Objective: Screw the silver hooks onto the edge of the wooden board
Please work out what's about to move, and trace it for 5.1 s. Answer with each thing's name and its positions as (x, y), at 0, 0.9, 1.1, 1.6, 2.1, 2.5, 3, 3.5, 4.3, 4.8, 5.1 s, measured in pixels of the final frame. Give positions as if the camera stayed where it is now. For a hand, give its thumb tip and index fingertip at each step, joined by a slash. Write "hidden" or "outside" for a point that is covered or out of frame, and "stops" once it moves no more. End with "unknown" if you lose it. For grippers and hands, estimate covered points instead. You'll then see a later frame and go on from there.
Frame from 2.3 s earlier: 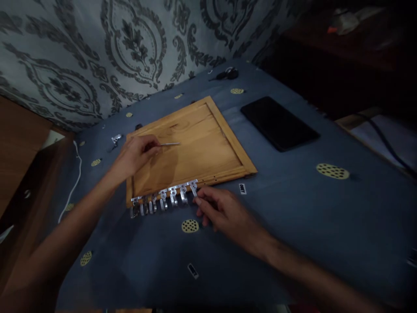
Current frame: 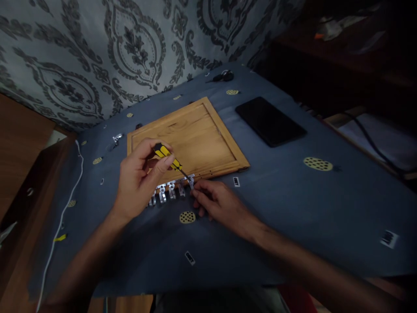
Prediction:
yellow and black screwdriver: (174, 163) (178, 164) (179, 165) (182, 166) (185, 164) (181, 165) (184, 176) (182, 173) (176, 174) (182, 180) (182, 175)
left hand: (176, 155)/(173, 151) (174, 161)/(181, 138) (174, 162)/(182, 137) (178, 165)/(189, 142) (192, 157)/(194, 154) (195, 155)/(187, 153) (180, 144)/(180, 151) (173, 145)/(191, 139) (170, 158)/(149, 150) (172, 159)/(164, 159) (165, 160)/(158, 147)
right hand: (192, 192)/(194, 201) (193, 193)/(194, 201) (193, 193)/(194, 201) (192, 193)/(193, 201) (192, 193)/(195, 202) (192, 194)/(195, 201) (203, 165)/(197, 169) (183, 174)/(174, 173) (202, 171)/(183, 164) (201, 176)/(184, 171) (202, 178)/(185, 173)

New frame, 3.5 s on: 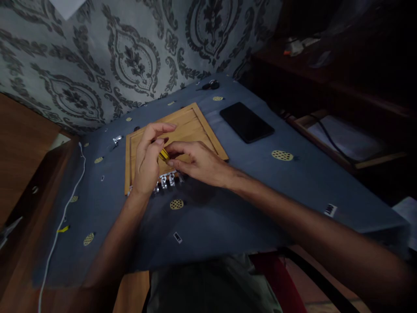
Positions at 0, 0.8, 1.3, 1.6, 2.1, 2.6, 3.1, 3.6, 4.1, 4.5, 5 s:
yellow and black screwdriver: (166, 156) (162, 158) (164, 161) (164, 159) (168, 158) (166, 160) (172, 156) (170, 158) (164, 168) (164, 165) (173, 162)
left hand: (161, 139)/(174, 133) (158, 148)/(143, 143) (159, 148)/(154, 148) (155, 149)/(150, 140) (162, 150)/(158, 139) (163, 148)/(157, 137) (170, 148)/(170, 141) (172, 146)/(163, 136) (168, 147)/(170, 147) (154, 128)/(154, 129) (171, 111)/(172, 117)
right hand: (169, 161)/(163, 161) (189, 163)/(173, 158) (188, 168)/(174, 164) (190, 170)/(175, 166) (189, 170)/(175, 167) (188, 169)/(176, 167) (187, 168)/(177, 168) (187, 169)/(177, 169) (189, 169)/(176, 168) (188, 169)/(175, 168) (179, 172)/(171, 171)

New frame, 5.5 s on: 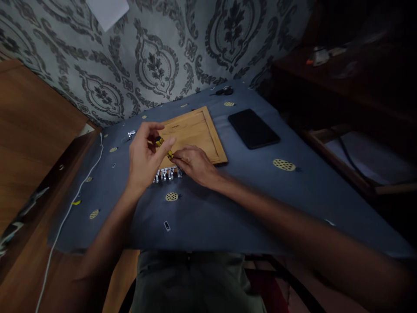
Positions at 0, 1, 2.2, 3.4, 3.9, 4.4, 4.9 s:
left hand: (177, 137)/(166, 130) (168, 144)/(167, 138) (166, 137)/(164, 135) (168, 110)/(173, 122) (173, 113)/(173, 124) stops
right hand: (171, 159)/(172, 166) (187, 164)/(176, 161) stops

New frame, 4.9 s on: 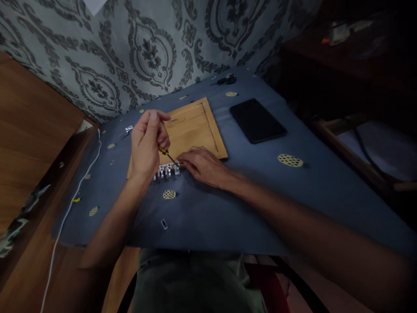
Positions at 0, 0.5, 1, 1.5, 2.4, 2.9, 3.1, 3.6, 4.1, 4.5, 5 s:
left hand: (160, 106)/(167, 121) (168, 104)/(174, 121) (166, 103)/(172, 124) (160, 100)/(168, 122) (167, 104)/(172, 124) (164, 100)/(175, 129) (152, 101)/(163, 124) (161, 102)/(171, 128) (167, 102)/(173, 126) (147, 103)/(160, 127) (150, 108)/(157, 128)

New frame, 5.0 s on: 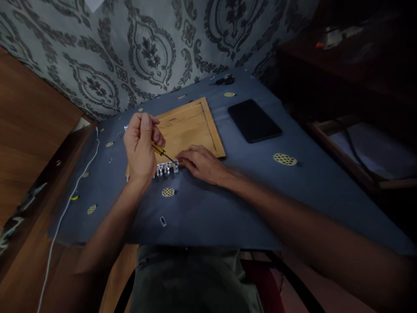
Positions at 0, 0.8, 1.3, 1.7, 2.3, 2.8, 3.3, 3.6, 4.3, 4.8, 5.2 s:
left hand: (151, 107)/(158, 127) (160, 102)/(167, 129) (152, 102)/(160, 129) (150, 103)/(158, 128) (154, 111)/(157, 126) (168, 107)/(171, 123) (172, 143)/(169, 135) (169, 142)/(163, 146) (165, 150)/(163, 147) (157, 143)/(151, 140) (160, 148)/(156, 144)
right hand: (182, 160)/(175, 162) (205, 112)/(197, 111) (186, 153)/(180, 151) (186, 161)/(174, 159) stops

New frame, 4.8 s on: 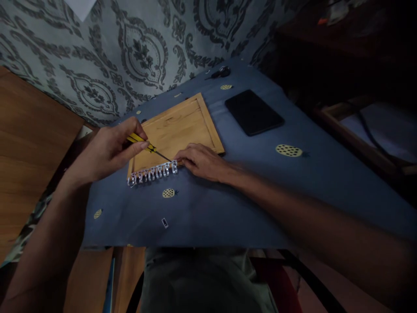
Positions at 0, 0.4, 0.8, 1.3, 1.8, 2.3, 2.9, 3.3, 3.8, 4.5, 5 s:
yellow and black screwdriver: (150, 147) (153, 150) (155, 150) (156, 150) (158, 151) (163, 152) (165, 152) (166, 153) (155, 149) (161, 153) (159, 152)
left hand: (148, 145)/(143, 143) (153, 150)/(149, 146) (156, 149)/(151, 146) (157, 150)/(152, 148) (159, 149)/(154, 149) (162, 124)/(161, 130) (156, 110)/(154, 129) (160, 113)/(160, 132) (129, 103)/(140, 124) (147, 112)/(152, 131) (148, 116)/(162, 137)

